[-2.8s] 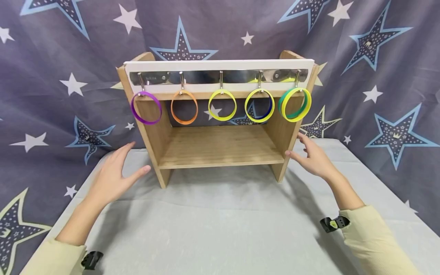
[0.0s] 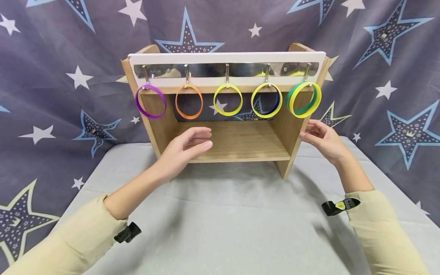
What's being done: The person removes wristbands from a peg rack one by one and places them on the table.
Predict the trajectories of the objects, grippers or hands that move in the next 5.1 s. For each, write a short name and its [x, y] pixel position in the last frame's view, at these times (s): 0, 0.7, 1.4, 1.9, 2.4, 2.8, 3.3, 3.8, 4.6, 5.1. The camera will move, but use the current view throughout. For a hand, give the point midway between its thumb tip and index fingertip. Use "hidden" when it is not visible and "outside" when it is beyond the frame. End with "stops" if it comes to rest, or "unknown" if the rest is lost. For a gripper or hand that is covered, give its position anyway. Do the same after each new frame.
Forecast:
yellow wristband: [305, 100] [305, 100] [305, 100] [305, 100] [305, 100] [305, 100] [308, 100] [311, 99] [318, 110] [309, 139]
left hand: [206, 138] [225, 135] [245, 130] [266, 124] [284, 114] [288, 111] [295, 109] [296, 105] [298, 110] [290, 134]

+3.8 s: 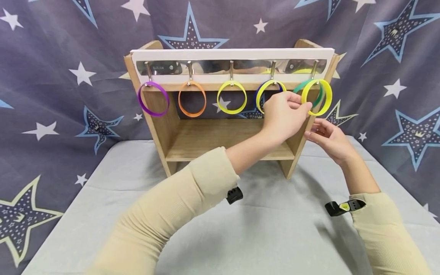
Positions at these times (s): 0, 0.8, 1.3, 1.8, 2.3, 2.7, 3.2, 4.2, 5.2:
yellow wristband: [317, 98] [324, 109] [314, 138] [300, 153] [290, 165] [287, 175] [283, 184] [285, 198] [284, 200]
left hand: [302, 104] [304, 109] [296, 133] [284, 148] [277, 159] [274, 170] [272, 180] [273, 194] [270, 194]

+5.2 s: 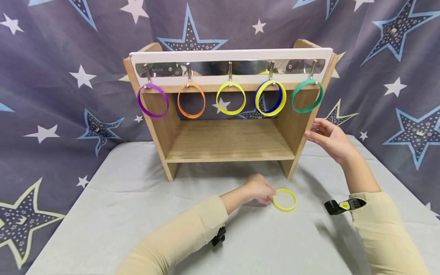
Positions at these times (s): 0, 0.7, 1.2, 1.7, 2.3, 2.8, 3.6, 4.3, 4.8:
left hand: [270, 194] [274, 180] [280, 170] [286, 159] [291, 130] [292, 117] [291, 108] [293, 105] [294, 101]

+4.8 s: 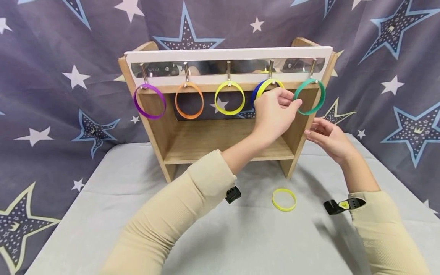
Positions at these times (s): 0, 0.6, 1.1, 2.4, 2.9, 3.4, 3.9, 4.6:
green wristband: [310, 97] [318, 98] [325, 100] [301, 140] [287, 152] [277, 165] [271, 175] [265, 190]
left hand: [293, 100] [298, 98] [303, 97] [282, 131] [271, 143] [261, 156] [255, 167] [251, 183]

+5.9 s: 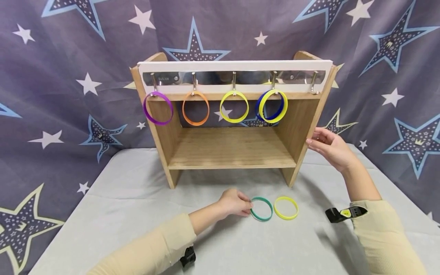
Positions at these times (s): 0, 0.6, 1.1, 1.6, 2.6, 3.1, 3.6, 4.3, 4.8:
left hand: [248, 205] [249, 190] [253, 174] [253, 157] [257, 124] [262, 117] [262, 109] [257, 106] [254, 116]

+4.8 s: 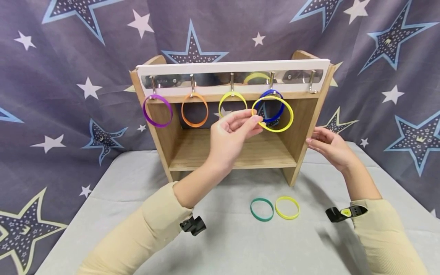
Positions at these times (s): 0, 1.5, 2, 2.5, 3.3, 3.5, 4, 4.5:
yellow wristband: [272, 114] [245, 148] [240, 164] [241, 181] [237, 206] [238, 208] stops
left hand: [253, 116] [228, 150] [226, 163] [228, 179] [225, 199] [226, 202] [225, 203] [225, 195]

